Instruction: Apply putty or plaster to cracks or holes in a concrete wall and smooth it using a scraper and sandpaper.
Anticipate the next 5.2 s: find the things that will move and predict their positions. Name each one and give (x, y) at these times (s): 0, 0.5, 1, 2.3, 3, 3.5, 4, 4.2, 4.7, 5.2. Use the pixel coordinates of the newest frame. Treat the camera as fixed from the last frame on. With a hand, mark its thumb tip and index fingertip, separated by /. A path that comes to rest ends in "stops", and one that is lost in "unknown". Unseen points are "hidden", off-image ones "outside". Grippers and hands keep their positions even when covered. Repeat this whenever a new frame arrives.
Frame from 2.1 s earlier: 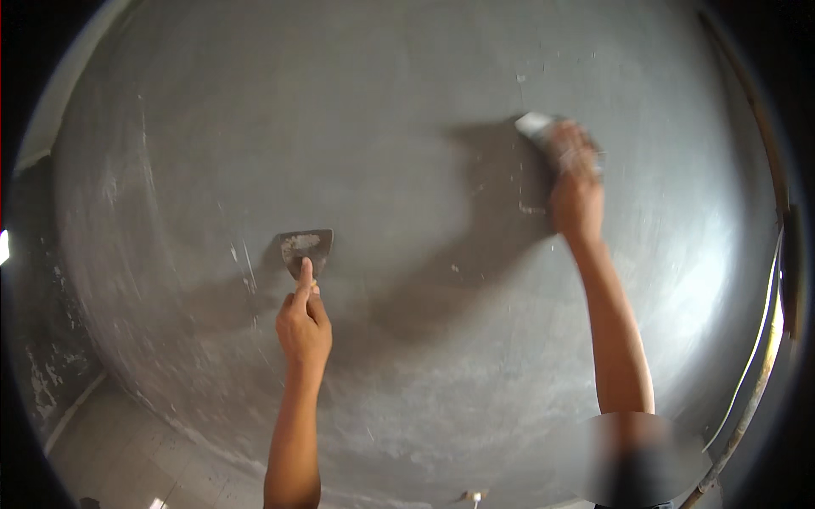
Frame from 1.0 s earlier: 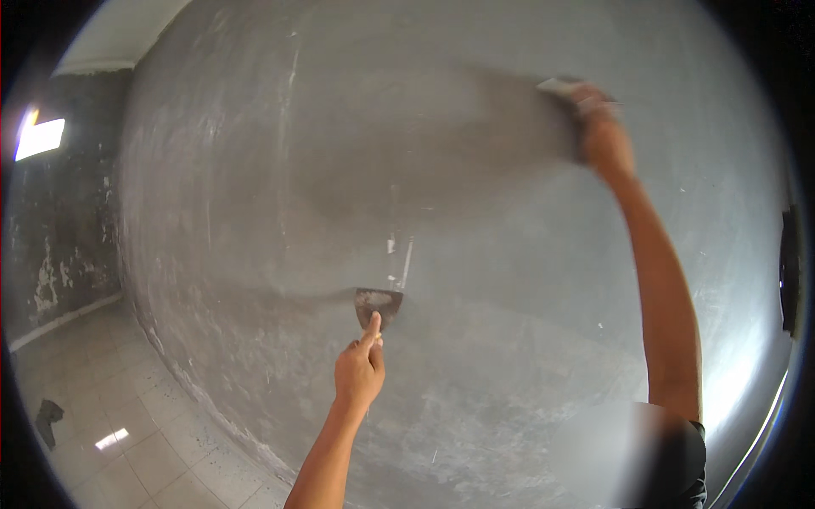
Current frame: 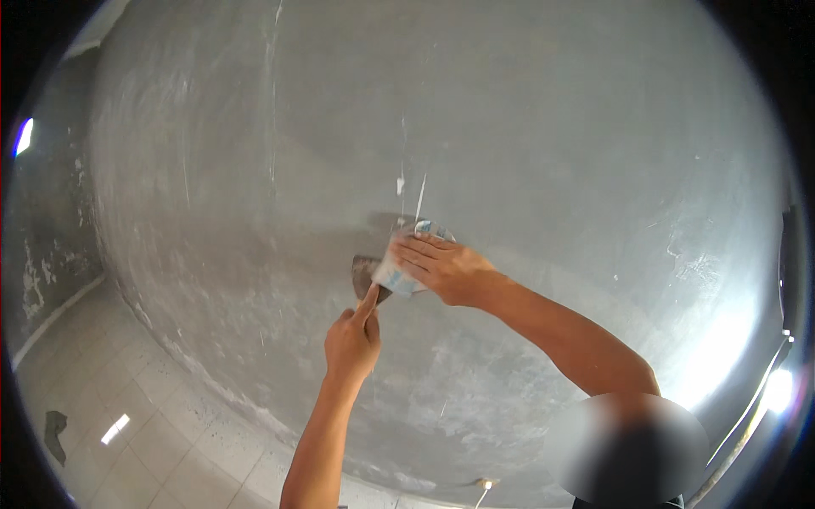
wide scraper with yellow handle: (369, 282) (372, 292) (391, 132) (452, 62) (413, 32) (490, 58) (429, 334) (449, 329) (511, 338) (505, 332)
folded sandpaper sheet: (410, 258) (624, 124) (629, 119) (615, 122) (610, 118) (612, 122) (507, 356) (693, 265) (633, 315) (621, 360)
left hand: (370, 315)/(373, 289) (372, 319)/(374, 293) (388, 169)/(393, 145) (445, 76)/(437, 69) (415, 56)/(406, 54) (492, 83)/(493, 68) (426, 358)/(434, 335) (444, 361)/(456, 337) (499, 363)/(514, 339) (496, 363)/(508, 336)
right hand: (432, 253)/(407, 222) (629, 147)/(624, 112) (632, 138)/(628, 107) (617, 141)/(612, 107) (612, 140)/(608, 106) (611, 142)/(611, 104) (517, 357)/(509, 334) (669, 287)/(682, 262) (634, 327)/(638, 304) (629, 366)/(638, 346)

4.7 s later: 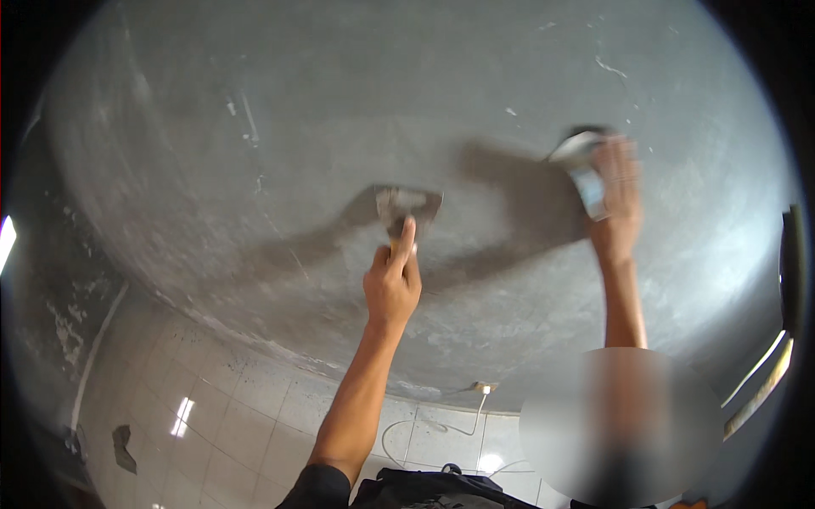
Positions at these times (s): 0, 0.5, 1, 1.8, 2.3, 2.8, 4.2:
wide scraper with yellow handle: (407, 216) (396, 211) (495, 218) (662, 178) (561, 280) (417, 301) (454, 242)
folded sandpaper sheet: (587, 169) (589, 234) (599, 208) (715, 241) (730, 220) (730, 245) (644, 317)
left hand: (405, 248)/(404, 216) (397, 248)/(396, 215) (485, 244)/(496, 213) (648, 205)/(664, 184) (553, 307)/(572, 288) (420, 327)/(414, 293) (450, 272)/(445, 233)
right hand: (596, 187)/(589, 152) (604, 242)/(610, 215) (607, 221)/(611, 189) (693, 252)/(709, 237) (708, 233)/(726, 217) (706, 233)/(722, 220) (631, 313)/(631, 312)

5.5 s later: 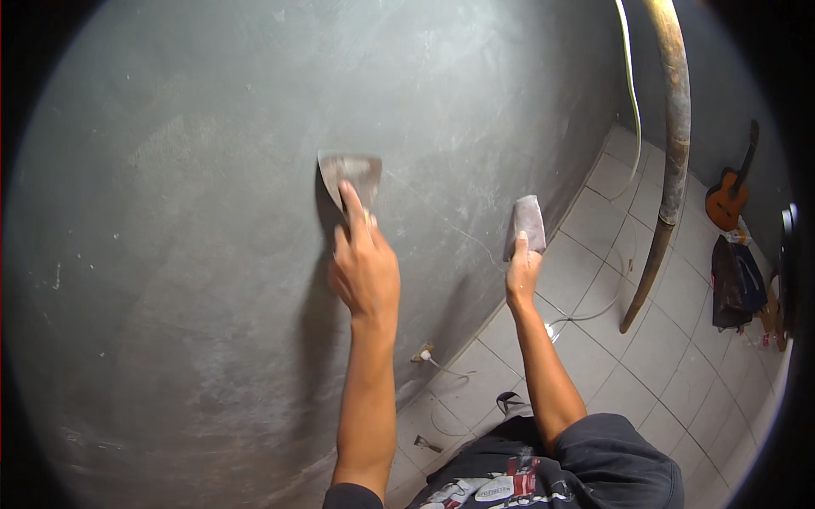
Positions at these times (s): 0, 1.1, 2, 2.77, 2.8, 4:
wide scraper with yellow handle: (352, 188) (212, 403) (208, 408) (398, 477) (400, 480) (411, 492)
folded sandpaper sheet: (527, 225) (462, 234) (479, 286) (604, 429) (595, 429) (591, 411)
left hand: (367, 228)/(339, 189) (224, 424)/(196, 413) (228, 418)/(199, 411) (398, 482)/(401, 488) (402, 484)/(405, 491) (414, 496)/(418, 504)
right hand: (521, 232)/(512, 259) (429, 243)/(442, 230) (493, 267)/(485, 277) (599, 433)/(608, 437) (595, 433)/(603, 437) (588, 415)/(597, 420)

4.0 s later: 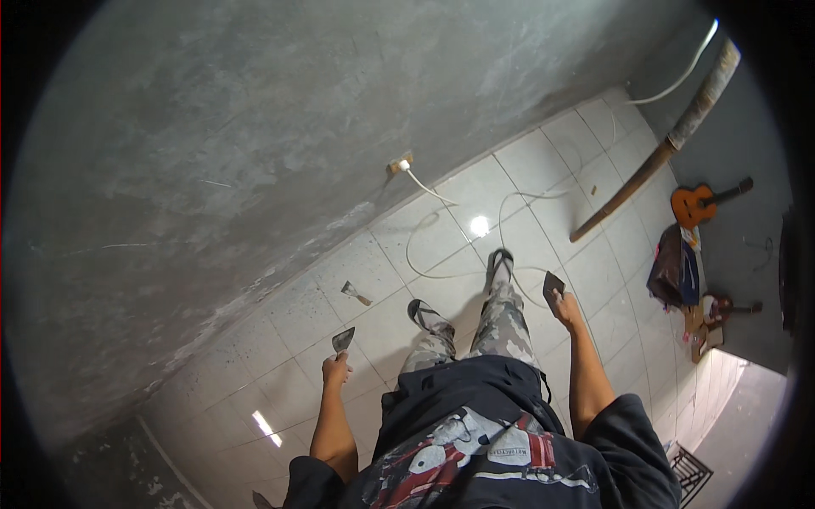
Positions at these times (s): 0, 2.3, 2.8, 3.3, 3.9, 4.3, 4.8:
wide scraper with yellow handle: (343, 344) (382, 186) (384, 182) (350, 202) (364, 190) (405, 168) (414, 164)
folded sandpaper sheet: (553, 289) hidden hidden hidden (523, 136) (515, 131) (492, 125)
left hand: (346, 349)/(348, 361) (372, 199)/(366, 195) (380, 193)/(373, 190) (350, 213)/(343, 210) (364, 196)/(358, 193) (402, 175)/(394, 175) (405, 173)/(397, 172)

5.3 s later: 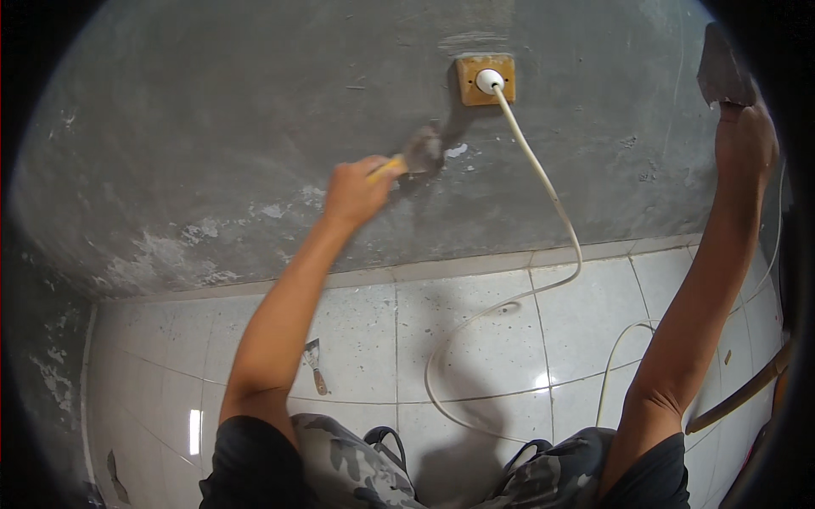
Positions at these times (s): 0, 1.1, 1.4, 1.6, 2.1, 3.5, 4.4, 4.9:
wide scraper with yellow handle: (414, 157) (434, 149) (420, 169) (429, 180) (415, 158) (414, 149) (366, 129) (331, 101)
folded sandpaper sheet: hidden (673, 44) (671, 48) (646, 48) (663, 45) (665, 48) (543, 42) (528, 20)
left hand: (386, 170)/(382, 167) (438, 175)/(450, 186) (429, 188)/(440, 202) (438, 194)/(451, 207) (426, 180)/(440, 194) (423, 172)/(437, 187) (376, 140)/(393, 154) (340, 126)/(353, 141)

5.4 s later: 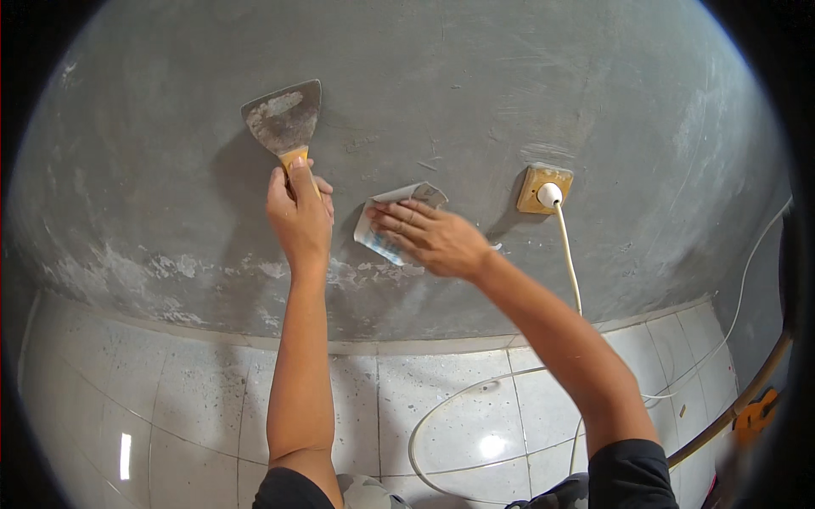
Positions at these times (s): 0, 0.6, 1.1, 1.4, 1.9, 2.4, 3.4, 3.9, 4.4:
wide scraper with yellow handle: (288, 131) (440, 126) (449, 127) (384, 63) (504, 189) (526, 169) (458, 188) (397, 173) (432, 189)
folded sandpaper sheet: (397, 221) (551, 101) (548, 115) (551, 120) (505, 250) (492, 187) (243, 141) (264, 148) (277, 146)
left hand: (298, 156)/(315, 166) (448, 152)/(438, 179) (461, 143)/(461, 164) (415, 95)/(425, 115) (490, 208)/(483, 214) (502, 200)/(491, 199) (262, 157)/(236, 116) (300, 168)/(288, 141) (312, 167)/(300, 138)
right hand: (413, 233)/(384, 213) (545, 130)/(537, 80) (545, 144)/(538, 97) (549, 148)/(547, 122) (527, 201)/(520, 189) (537, 202)/(564, 176) (471, 220)/(454, 175) (413, 209)/(387, 166) (430, 220)/(406, 181)

